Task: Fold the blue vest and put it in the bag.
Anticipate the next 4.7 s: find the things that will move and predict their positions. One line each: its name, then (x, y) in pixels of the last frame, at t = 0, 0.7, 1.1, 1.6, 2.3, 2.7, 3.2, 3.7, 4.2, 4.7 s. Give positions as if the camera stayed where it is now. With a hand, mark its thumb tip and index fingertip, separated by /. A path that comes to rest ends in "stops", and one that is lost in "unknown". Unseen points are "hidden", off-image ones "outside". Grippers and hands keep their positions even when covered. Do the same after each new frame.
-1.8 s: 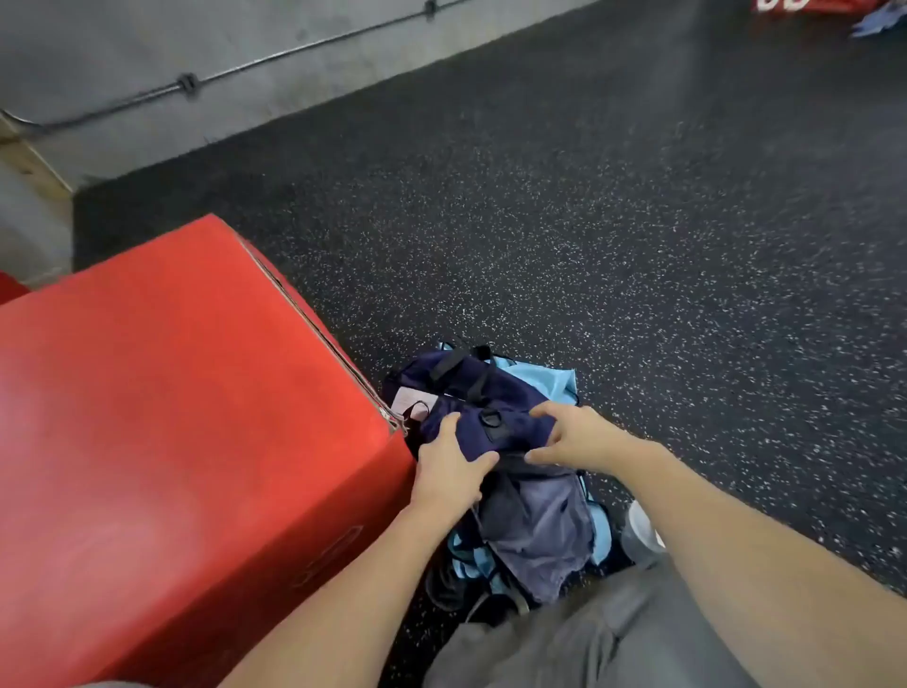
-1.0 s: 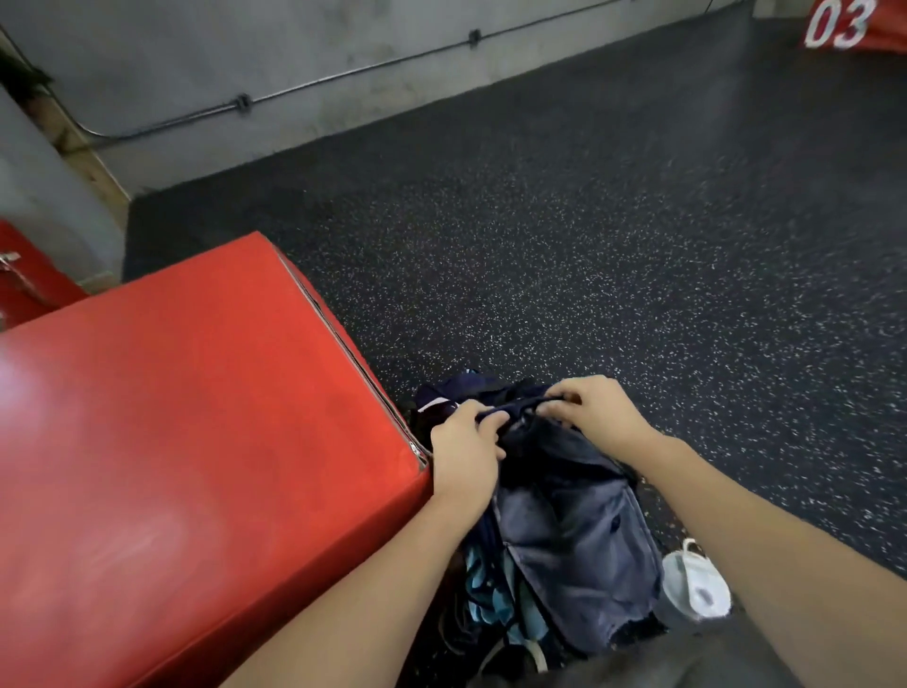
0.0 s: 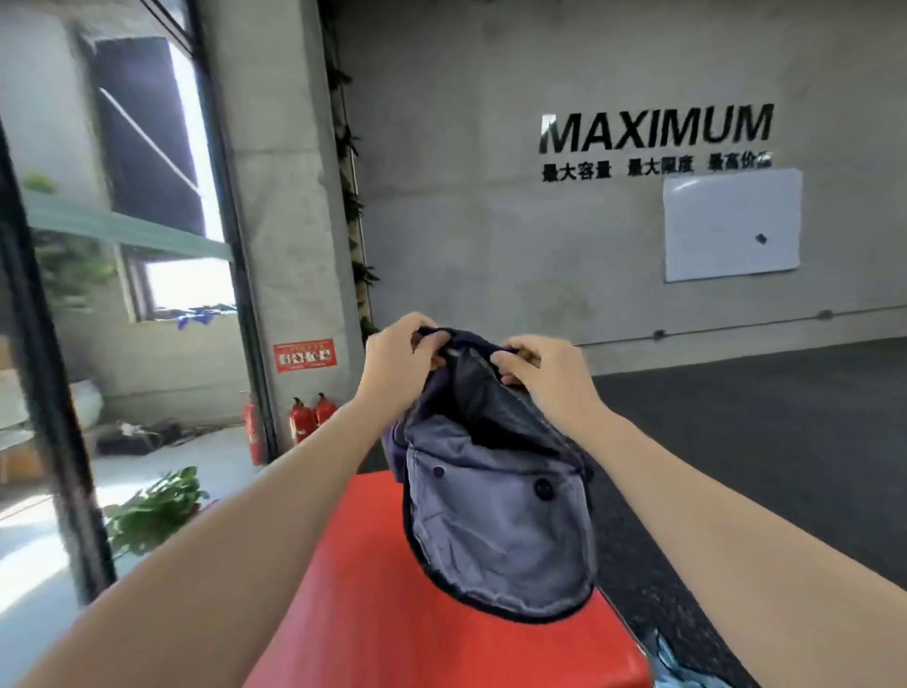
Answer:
navy duffel bag: (489, 461) outside (316, 686) (321, 677) (317, 669) (308, 671) (209, 660) (128, 672) outside outside
left hand: (440, 338)/(442, 345) outside (260, 638)/(259, 619) (236, 648)/(246, 622) (224, 666)/(234, 636) (204, 650)/(219, 629) (111, 605)/(128, 583) (7, 605)/(34, 582) (30, 632)/(53, 599) (57, 607)/(73, 583)
right hand: (496, 361)/(500, 365) (287, 651)/(303, 668) (286, 637)/(308, 623) (278, 643)/(332, 611) (282, 643)/(306, 617) (322, 623)/(302, 637) (218, 585)/(259, 541) (168, 604)/(228, 579) (146, 621)/(201, 585) (203, 602)/(231, 573)

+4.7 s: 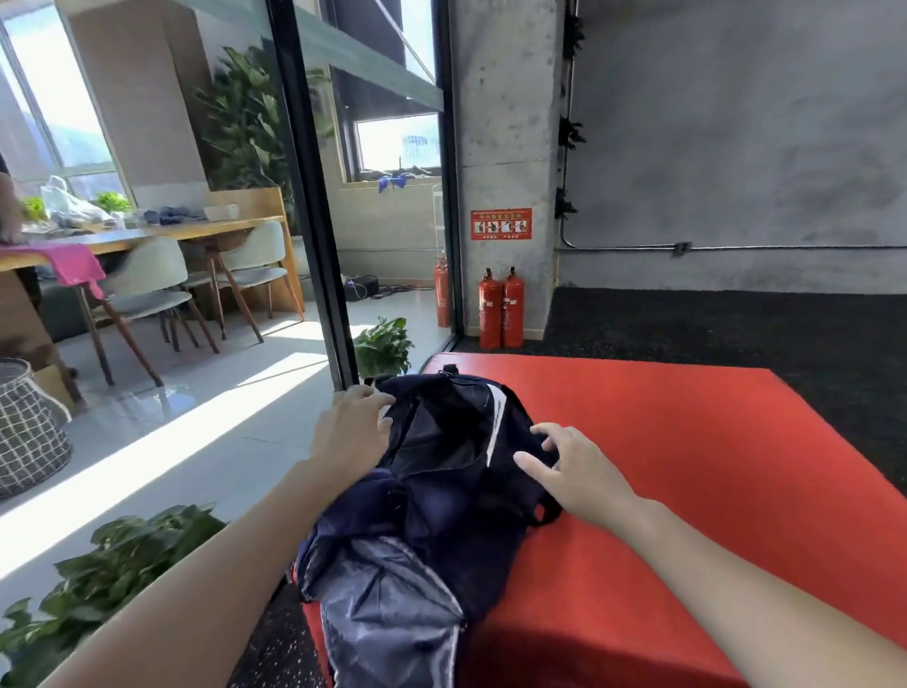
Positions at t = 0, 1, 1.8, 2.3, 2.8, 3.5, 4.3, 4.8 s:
navy duffel bag: (428, 504) (712, 455) stops
left hand: (387, 419)/(393, 401) outside outside outside outside outside outside outside
right hand: (516, 456)/(529, 433) outside outside outside outside outside outside outside

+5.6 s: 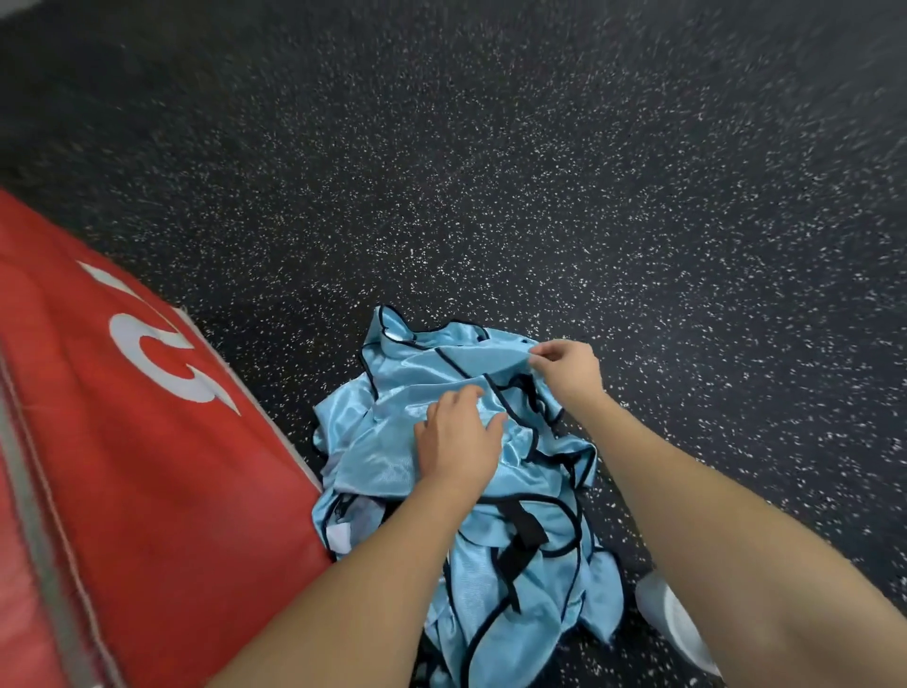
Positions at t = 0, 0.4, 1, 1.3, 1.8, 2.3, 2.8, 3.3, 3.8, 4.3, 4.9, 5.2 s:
light blue vest with black trim: (451, 418) (466, 393) hidden hidden hidden outside outside outside hidden hidden hidden hidden
left hand: (499, 408)/(476, 387) (440, 355)/(406, 321) unknown
right hand: (532, 359)/(530, 358) (499, 231)/(490, 233) unknown

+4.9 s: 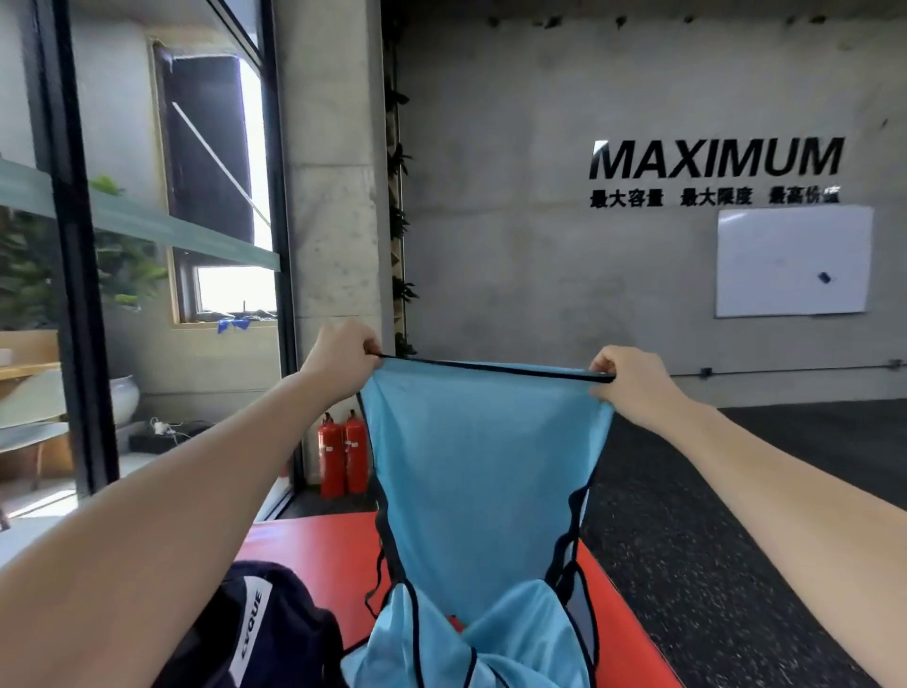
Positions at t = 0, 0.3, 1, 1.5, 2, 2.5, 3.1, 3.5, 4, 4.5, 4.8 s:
light blue vest with black trim: (482, 532) (479, 539) (476, 654) (478, 654) (496, 659) outside outside outside outside outside outside
left hand: (372, 361)/(375, 364) (392, 388)/(394, 391) outside outside (392, 653)/(405, 643) outside (425, 676)/(437, 659) (434, 620)/(444, 611) (418, 615)/(425, 606) (432, 606)/(436, 608) (419, 632)/(432, 625)
right hand: (596, 390)/(595, 384) (587, 408)/(578, 413) outside outside/(503, 687) (598, 647)/(589, 639) outside (533, 665)/(540, 674) (489, 629)/(491, 618) (481, 635)/(489, 634) (450, 625)/(455, 606) (477, 631)/(473, 626)

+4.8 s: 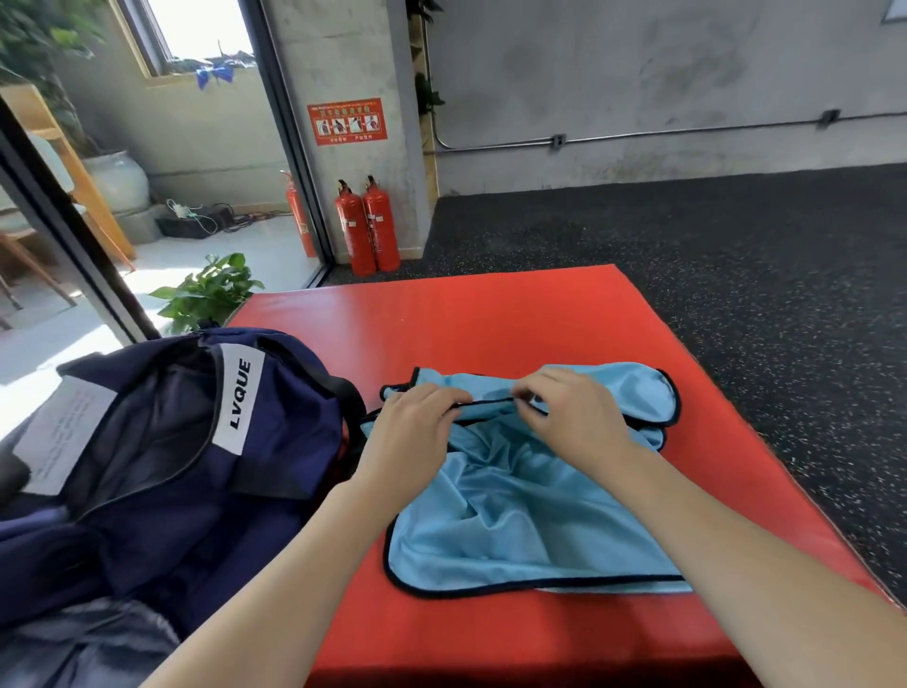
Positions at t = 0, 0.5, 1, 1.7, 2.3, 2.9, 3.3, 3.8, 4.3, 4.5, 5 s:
light blue vest with black trim: (524, 479) (559, 493) (546, 494) (535, 487) (536, 476) (627, 357) hidden (662, 359) (535, 441) (533, 389) outside
left hand: (450, 406)/(467, 398) (484, 458)/(500, 447) (419, 503)/(434, 509) (425, 575)/(443, 571) (392, 538)/(415, 531) outside unknown
right hand: (524, 405)/(519, 399) (500, 469)/(510, 450) (656, 469)/(638, 455) (706, 601)/(705, 573) (743, 553)/(721, 543) outside unknown

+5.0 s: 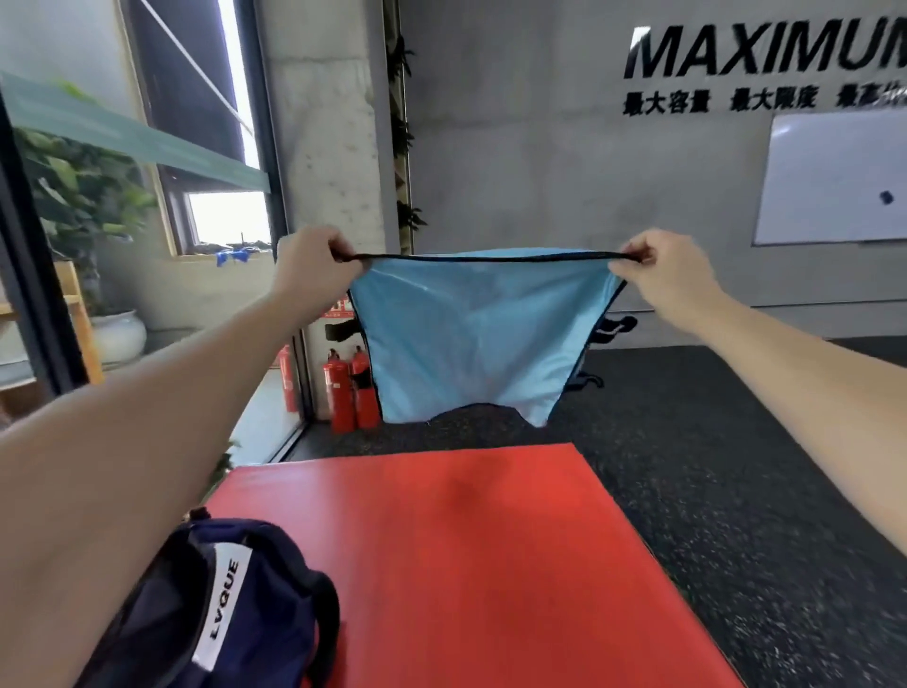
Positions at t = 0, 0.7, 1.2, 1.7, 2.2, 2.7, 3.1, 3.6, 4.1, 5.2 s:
light blue vest with black trim: (475, 333) outside outside outside outside outside outside outside outside outside
left hand: (364, 262)/(355, 262) outside (375, 659)/(383, 654) (470, 611)/(485, 590) (583, 548)/(575, 536) (572, 552)/(577, 541) (478, 569)/(484, 549) (391, 596)/(389, 579) (400, 580)/(395, 567) (408, 556)/(418, 566)
right hand: (610, 262)/(615, 260) outside (725, 655)/(711, 653) (618, 587)/(618, 580) (598, 547)/(600, 543) (623, 540)/(624, 538) (520, 557)/(524, 553) (430, 556)/(442, 539) (425, 544)/(424, 536) (427, 542)/(426, 534)

